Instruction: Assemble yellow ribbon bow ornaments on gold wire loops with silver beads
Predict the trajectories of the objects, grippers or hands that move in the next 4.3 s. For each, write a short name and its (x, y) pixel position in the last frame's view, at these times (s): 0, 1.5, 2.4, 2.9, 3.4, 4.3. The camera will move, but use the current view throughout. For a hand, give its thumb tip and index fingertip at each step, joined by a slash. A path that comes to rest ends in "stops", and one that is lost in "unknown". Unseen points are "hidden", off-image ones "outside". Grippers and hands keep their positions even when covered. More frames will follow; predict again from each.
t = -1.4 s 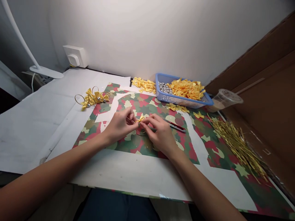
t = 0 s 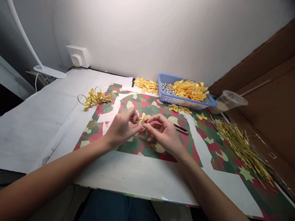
yellow ribbon bow on gold wire loop: (143, 120) (145, 121) (147, 124) (140, 121) (128, 111) hidden
left hand: (139, 123)/(132, 123) (146, 123)/(137, 120) (147, 125)/(140, 119) (140, 120)/(133, 115) (129, 110)/(121, 106) unknown
right hand: (144, 124)/(148, 124) (148, 126)/(146, 127) (147, 125)/(149, 128) (145, 125)/(145, 128) (176, 134)/(175, 136) (134, 115)/(131, 119)

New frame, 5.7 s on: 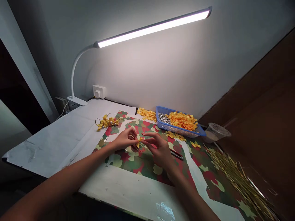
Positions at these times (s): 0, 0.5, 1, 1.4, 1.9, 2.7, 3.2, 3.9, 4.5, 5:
yellow ribbon bow on gold wire loop: (139, 142) (137, 136) (137, 135) (138, 138) (142, 142) (145, 140) (145, 140) (139, 135) (140, 137) (141, 136)
sewing needle with thread: hidden (167, 130) (169, 131) (173, 132) hidden hidden hidden hidden (147, 139) (143, 126)
left hand: (140, 143)/(136, 136) (138, 136)/(132, 132) (138, 134)/(131, 131) (139, 140)/(135, 135) (144, 143)/(137, 137) (146, 139)/(139, 136) (146, 140)/(138, 136) (142, 134)/(133, 131) (142, 136)/(133, 132) (142, 136)/(133, 133)
right hand: (143, 141)/(143, 135) (168, 129)/(183, 129) (171, 130)/(174, 131) (176, 131)/(178, 133) (145, 142)/(146, 142) (145, 140)/(144, 143) (143, 142)/(144, 144) (151, 144)/(153, 139) (148, 138)/(152, 143) (145, 126)/(147, 130)

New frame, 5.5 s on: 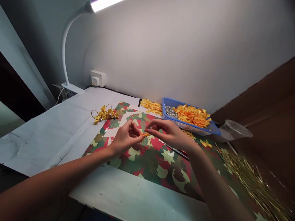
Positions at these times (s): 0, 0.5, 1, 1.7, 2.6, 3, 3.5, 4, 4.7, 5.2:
left hand: (146, 136)/(135, 131) (146, 137)/(132, 133) (145, 133)/(130, 130) (147, 139)/(133, 135) (146, 138)/(131, 136) (147, 135)/(131, 133) (148, 135)/(132, 132) stops
right hand: (145, 130)/(146, 134) (148, 132)/(148, 137) (153, 139)/(151, 146) (148, 131)/(149, 137) (156, 133)/(161, 139) (155, 141)/(160, 148) (157, 139)/(162, 146) (152, 142)/(153, 150) (149, 130)/(151, 133) (150, 137)/(149, 133)

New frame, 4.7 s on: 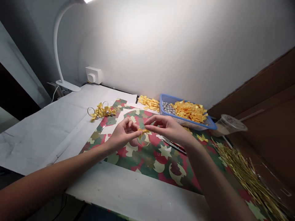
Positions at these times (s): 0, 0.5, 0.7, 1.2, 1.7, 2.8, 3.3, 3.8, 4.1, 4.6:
yellow ribbon bow on gold wire loop: (144, 133) (142, 132) (141, 132) (144, 132) (142, 136) (140, 129) stops
left hand: (144, 131)/(129, 128) (144, 130)/(129, 128) (143, 130)/(129, 127) (144, 131)/(131, 128) (145, 133)/(134, 129) (144, 132)/(138, 124) stops
right hand: (144, 127)/(147, 129) (145, 133)/(145, 130) (146, 133)/(146, 136) (147, 124)/(147, 126) (139, 130)/(144, 131) (140, 127)/(143, 129) (141, 126)/(142, 129) (141, 127)/(145, 132) (141, 126)/(144, 131) (142, 124)/(145, 129)

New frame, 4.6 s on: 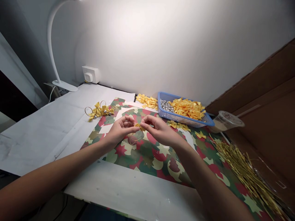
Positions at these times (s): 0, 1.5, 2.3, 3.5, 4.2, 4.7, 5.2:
sewing needle with thread: hidden hidden (152, 112) (180, 98) (186, 97) (189, 96) (191, 94)
right hand: (140, 123)/(143, 128) (139, 123)/(142, 127) (151, 112)/(154, 116) (178, 95)/(182, 99) (186, 95)/(189, 97) (191, 93)/(195, 95) (196, 91)/(199, 93)

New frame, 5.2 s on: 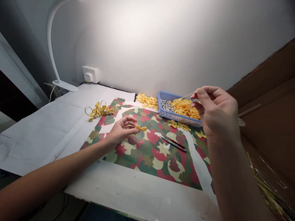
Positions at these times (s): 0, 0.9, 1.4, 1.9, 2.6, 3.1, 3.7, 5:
yellow ribbon bow on gold wire loop: (141, 130) (140, 130) (140, 134) (140, 134) (140, 133) (137, 130) (137, 129) (140, 140)
sewing needle with thread: (191, 94) (184, 96) (187, 96) (189, 96) (185, 99) hidden hidden hidden
left hand: (141, 131)/(136, 122) (142, 130)/(139, 129) (140, 134)/(136, 133) (140, 135)/(136, 133) (139, 134)/(136, 133) (137, 133)/(136, 129) (138, 131)/(135, 127) (140, 141)/(140, 134)
right hand: (196, 90)/(199, 93) (186, 93)/(190, 95) (192, 89)/(198, 92) (195, 88)/(200, 91) (187, 92)/(192, 95) (156, 138)/(160, 138) (140, 124)/(146, 131) (138, 125)/(141, 133)

